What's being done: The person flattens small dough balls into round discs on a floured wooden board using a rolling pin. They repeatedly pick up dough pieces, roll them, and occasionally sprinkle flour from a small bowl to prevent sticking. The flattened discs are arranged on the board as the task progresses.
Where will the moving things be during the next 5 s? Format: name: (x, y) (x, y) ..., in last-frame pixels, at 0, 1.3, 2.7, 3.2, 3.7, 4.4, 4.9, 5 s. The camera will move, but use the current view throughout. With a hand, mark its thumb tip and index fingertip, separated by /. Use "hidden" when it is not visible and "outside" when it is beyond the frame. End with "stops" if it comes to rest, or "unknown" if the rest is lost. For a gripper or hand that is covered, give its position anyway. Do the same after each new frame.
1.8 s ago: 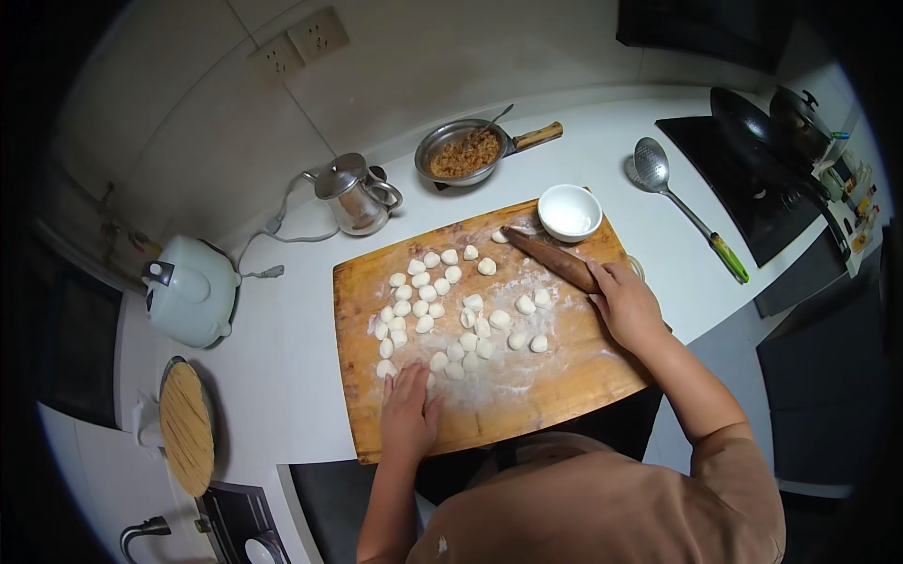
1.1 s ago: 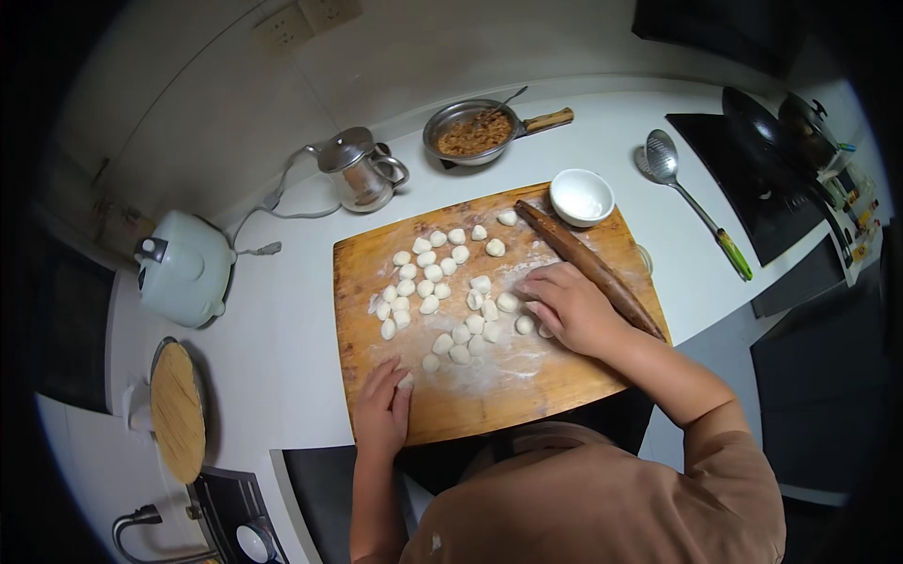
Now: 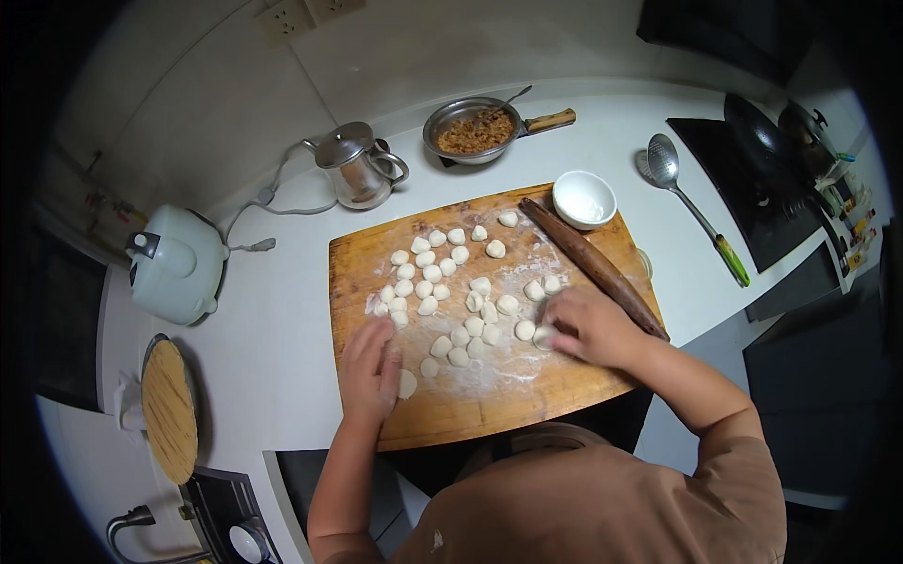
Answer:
white dough piece: (440, 345) hidden (437, 345) (435, 363) (437, 372) stops
white dough piece: (543, 336) (566, 309) stops
left hand: (400, 353)/(387, 320) (476, 388)/(471, 332) (437, 361)/(436, 337) (438, 377)/(435, 341) (442, 388)/(428, 341) (487, 384)/(475, 322) (449, 407)/(427, 348) (454, 425)/(440, 370)
right hand: (553, 339)/(551, 323) (498, 388)/(472, 328) (545, 279)/(543, 268) (543, 363)/(528, 344) (538, 371)/(525, 341) (497, 402)/(476, 336) (547, 391)/(526, 355) (556, 400)/(534, 357)

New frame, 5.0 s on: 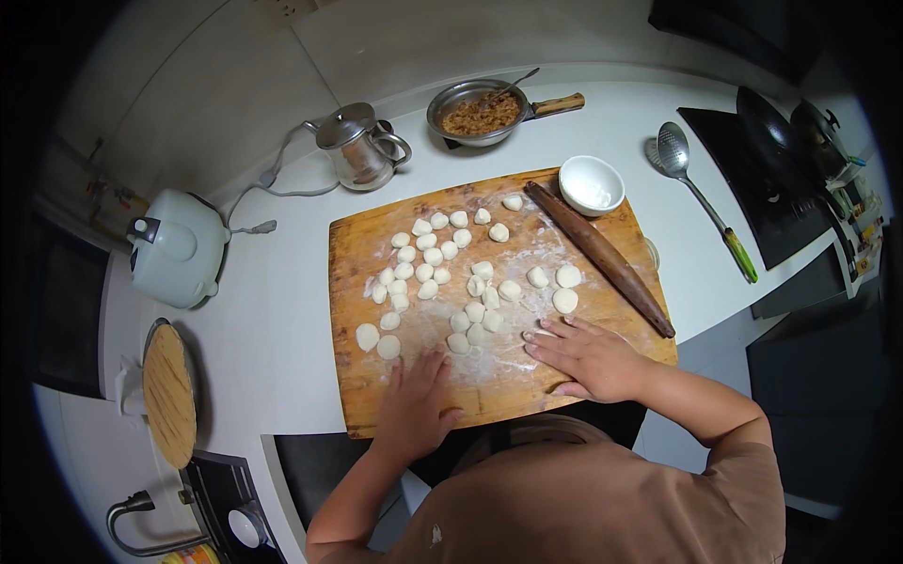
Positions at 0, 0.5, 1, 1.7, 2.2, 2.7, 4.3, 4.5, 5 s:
white dough piece: (435, 359) (409, 338) (386, 318) stops
white dough piece: (457, 343) (457, 343) (455, 368) (429, 349) (403, 329) stops
white dough piece: (460, 321) (460, 321) (460, 321) (460, 321) (460, 321) (460, 321) (410, 343) stops
white dough piece: (474, 310) (474, 310) (474, 310) (474, 310) (474, 310) (474, 310) (474, 310) (474, 310) (503, 325)
white dough piece: (569, 276) (572, 265) (557, 237) stops
white dough piece: hidden hidden hidden (563, 309) hidden hidden (529, 242) stops
white dough piece: hidden hidden hidden hidden hidden hidden (492, 319) (501, 322) (521, 328)
left hand: (453, 412)/(439, 356) (462, 380)/(443, 329) (457, 389)/(437, 334) (482, 361)/(450, 301) (505, 380)/(498, 323) (448, 350)/(424, 292) (433, 376)/(443, 359) (461, 393)/(471, 375) (489, 347)/(485, 314)
right hand: (556, 389)/(535, 345) (532, 309)/(524, 281) (523, 380)/(501, 324) (512, 362)/(492, 288) (542, 315)/(539, 262) (520, 330)/(510, 273) (504, 303)/(495, 277) (511, 348)/(507, 333) (524, 344)/(520, 316)

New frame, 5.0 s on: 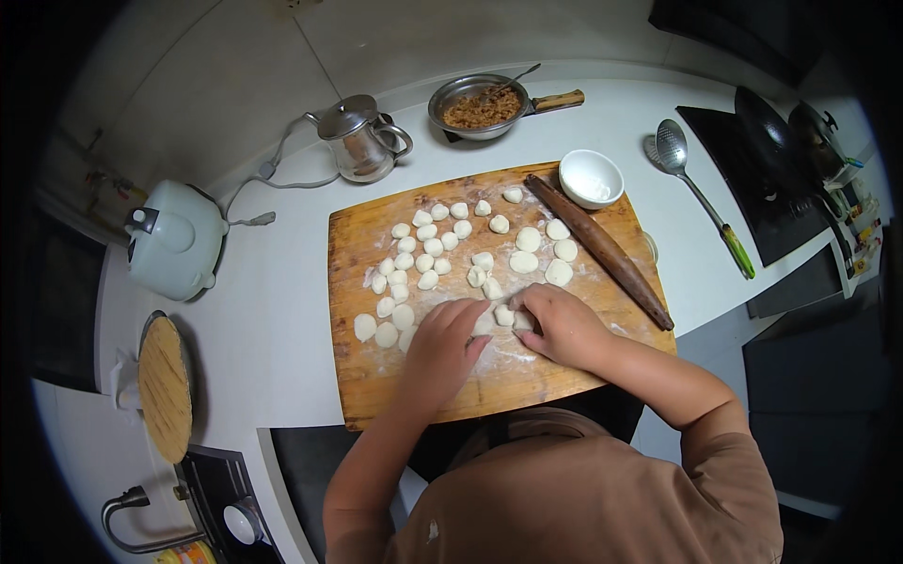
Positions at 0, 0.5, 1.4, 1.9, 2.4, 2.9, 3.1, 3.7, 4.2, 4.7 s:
white dough piece: (504, 316) (514, 321) (445, 313) (444, 322) (450, 323) (457, 323) (457, 326) (452, 331) stops
white dough piece: (521, 320) (530, 324) (549, 318) (532, 301) (537, 332) (515, 329) (521, 325) (534, 336) (538, 330) hidden
left hand: (489, 339)/(485, 305) (511, 332)/(513, 308) (438, 321)/(449, 301) (440, 335)/(444, 313) (452, 343)/(462, 327) (455, 335)/(458, 314) (455, 338)/(457, 317) (452, 344)/(450, 314) (449, 345)/(452, 307) (426, 315)/(397, 267)
right hand: (524, 336)/(520, 309) (530, 337)/(523, 311) (556, 320)/(546, 292) (544, 315)/(538, 304) (546, 343)/(537, 321) (527, 344)/(522, 332) (529, 339)/(520, 322) (546, 343)/(532, 324) (542, 344)/(530, 323) (501, 363)/(480, 295)

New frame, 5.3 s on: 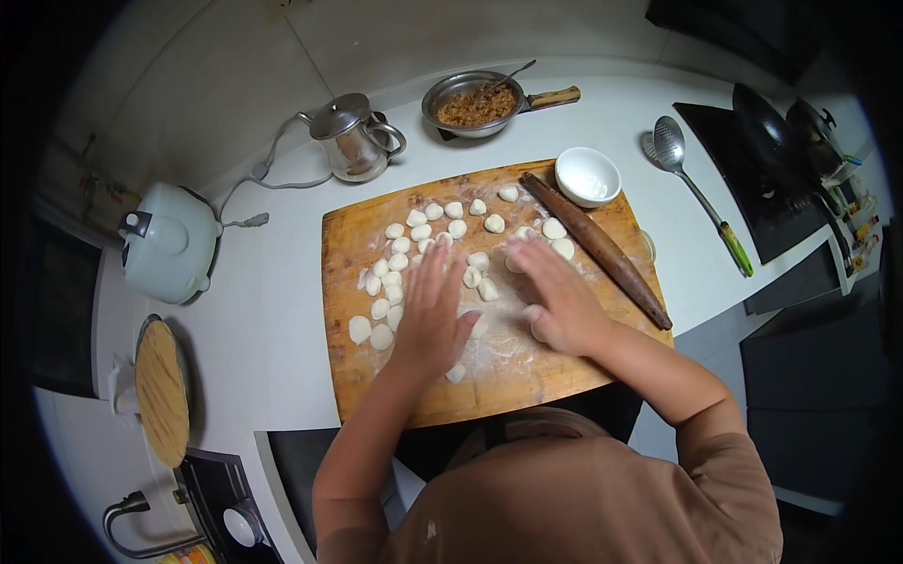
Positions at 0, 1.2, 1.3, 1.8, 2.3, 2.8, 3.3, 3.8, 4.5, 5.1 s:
white dough piece: (456, 372) (456, 372) (456, 372) (456, 369) (457, 366) (457, 368) hidden hidden (419, 350) hidden
white dough piece: (488, 289) (486, 290) (486, 292) (525, 335) (525, 334) (527, 336) (529, 339) (524, 338) (517, 285) (517, 285)
left hand: (471, 312)/(460, 254) (436, 369)/(430, 326) (437, 363)/(433, 322) (472, 376)/(470, 338) (456, 382)/(457, 348) (420, 368)/(385, 319) (518, 381)/(527, 321) (466, 360)/(466, 309) (414, 329)/(389, 279) (471, 296)/(460, 274)
right hand: (514, 318)/(506, 253) (493, 306)/(496, 278) (493, 305)/(493, 283) (537, 349)/(521, 330) (525, 354)/(514, 311) (481, 377)/(454, 306) (545, 320)/(538, 265) (542, 360)/(521, 323) (500, 353)/(480, 339) (524, 358)/(511, 339)

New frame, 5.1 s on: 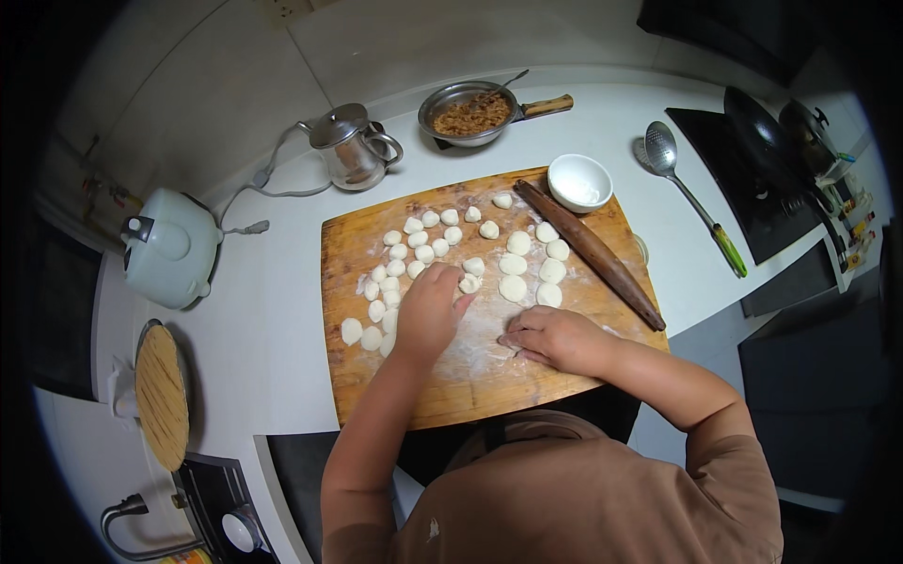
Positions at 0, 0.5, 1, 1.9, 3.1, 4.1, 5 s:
white dough piece: (470, 283) (475, 317) hidden hidden (430, 366) stops
white dough piece: (473, 265) (473, 265) (473, 265) (473, 265) (455, 294) hidden hidden
left hand: (469, 299)/(458, 278) (473, 331)/(471, 309) (482, 359)/(495, 335) (534, 353)/(521, 280) (451, 304)/(451, 286) (491, 349)/(491, 320) (520, 359)/(525, 303)
right hand: (521, 359)/(507, 341) (530, 359)/(515, 340) (539, 335)/(527, 312) (554, 310)/(545, 278) (511, 299)/(502, 277) (499, 261)/(502, 254) (537, 265)/(525, 227)

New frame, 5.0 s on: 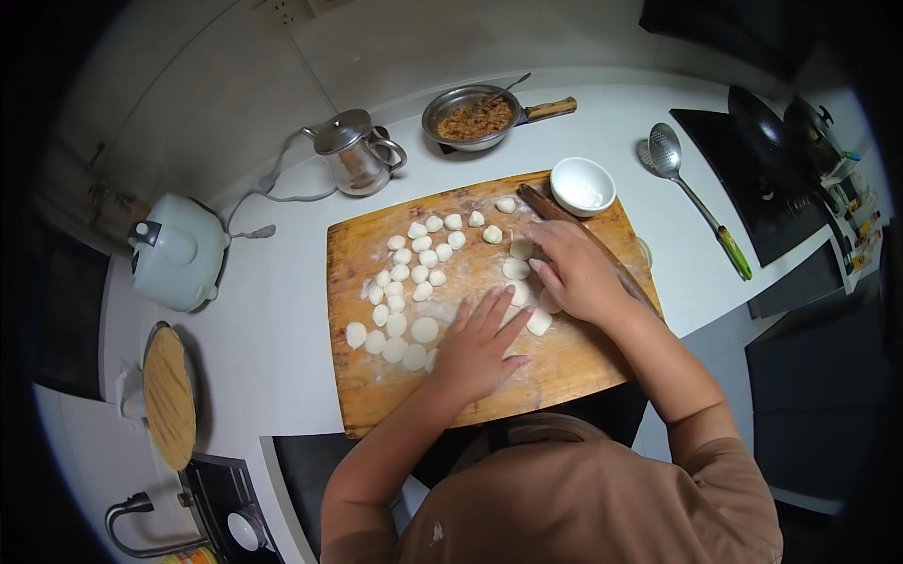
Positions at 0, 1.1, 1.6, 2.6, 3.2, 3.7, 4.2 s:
white dough piece: (432, 360) (432, 360) (432, 360) (432, 360) (432, 360) (425, 383) hidden
white dough piece: hidden (454, 365) (454, 365) (454, 365) (454, 365) (454, 365) (454, 332)
white dough piece: hidden (370, 294) (512, 343) hidden hidden (522, 347) (522, 347)
left hand: (524, 363)/(529, 307) (376, 297)/(367, 284) (508, 357)/(501, 334) (374, 335)/(372, 323) (378, 333)/(377, 322) (435, 378)/(430, 343) (467, 356)/(467, 310)
right hand: (541, 270)/(529, 232) (538, 288)/(527, 252) (520, 311)/(506, 274) (493, 372)/(469, 324) (479, 374)/(456, 322) (552, 318)/(543, 278) (604, 283)/(606, 235)

